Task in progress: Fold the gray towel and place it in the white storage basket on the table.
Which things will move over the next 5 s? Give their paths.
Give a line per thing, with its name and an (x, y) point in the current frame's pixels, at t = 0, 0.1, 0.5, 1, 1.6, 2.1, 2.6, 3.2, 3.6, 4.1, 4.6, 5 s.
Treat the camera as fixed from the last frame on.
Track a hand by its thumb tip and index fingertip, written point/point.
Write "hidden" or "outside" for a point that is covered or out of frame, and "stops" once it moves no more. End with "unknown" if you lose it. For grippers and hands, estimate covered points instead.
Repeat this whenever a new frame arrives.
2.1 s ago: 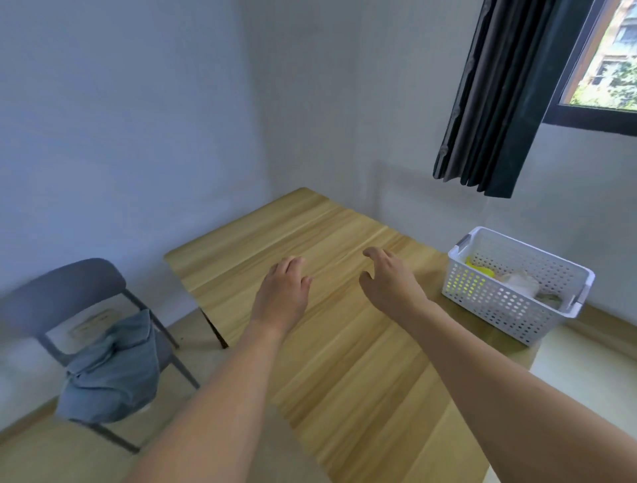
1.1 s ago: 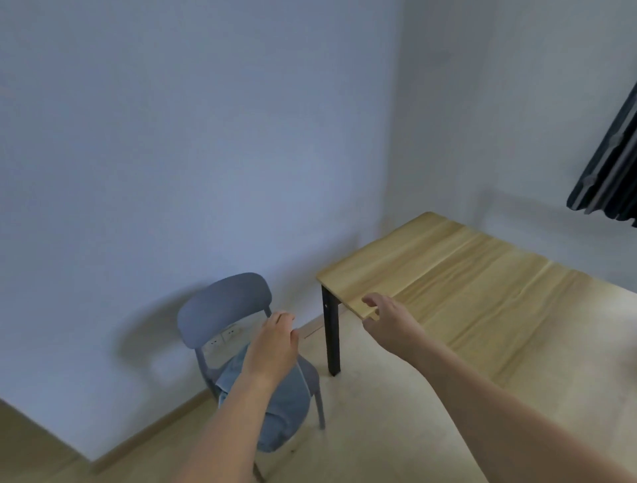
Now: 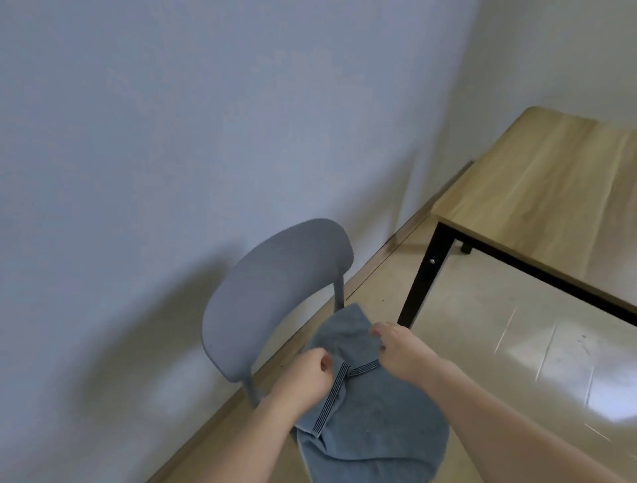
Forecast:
gray towel with striped trim: (376, 410) (376, 410) (364, 423) (360, 452) outside hidden hidden hidden hidden outside outside outside
left hand: (326, 364)/(333, 362) (324, 376)/(329, 372) (337, 397)/(326, 390) (329, 387)/(342, 403) unknown
right hand: (382, 345)/(369, 328) (373, 355)/(364, 341) (368, 372)/(365, 359) (372, 379)/(371, 374) outside unknown

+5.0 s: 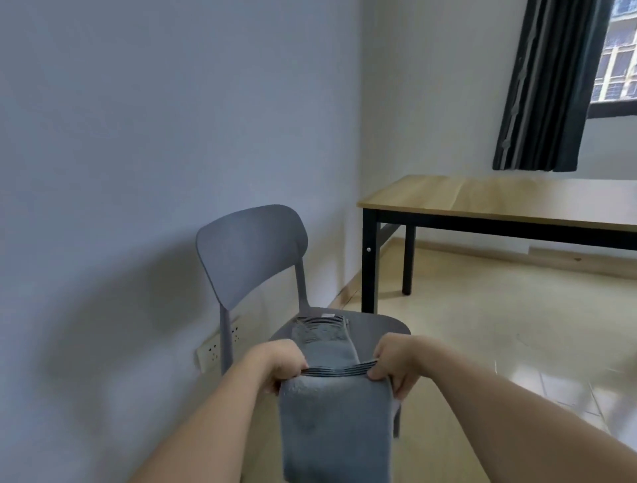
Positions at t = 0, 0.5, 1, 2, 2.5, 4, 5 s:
gray towel with striped trim: (333, 403) (320, 359) (317, 315) (349, 387) (344, 324) (361, 295) (349, 366)
left hand: (289, 371)/(303, 373) (296, 316)/(303, 310) (292, 239)/(298, 231) (305, 344)/(305, 348) (319, 293)/(319, 299) (329, 293)/(338, 285) (324, 346)/(308, 348)
right hand: (372, 377)/(382, 379) (335, 314)/(338, 314) (346, 249)/(349, 246) (370, 349)/(374, 341) (357, 300)/(358, 296) (385, 286)/(381, 285) (363, 344)/(377, 350)

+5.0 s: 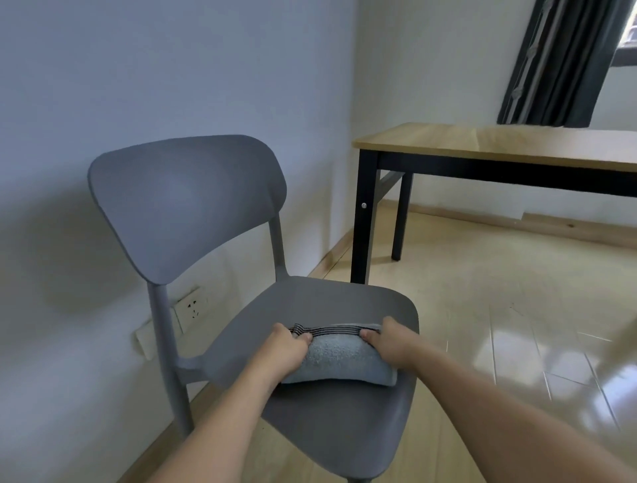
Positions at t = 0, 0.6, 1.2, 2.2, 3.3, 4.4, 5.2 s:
gray towel with striped trim: (339, 356) (343, 357) (350, 316) outside outside outside outside
left hand: (307, 330)/(285, 330) (302, 330)/(286, 336) (315, 282)/(316, 299) outside outside outside outside
right hand: (360, 328)/(377, 333) (359, 335)/(379, 355) (374, 255)/(374, 280) outside outside outside outside

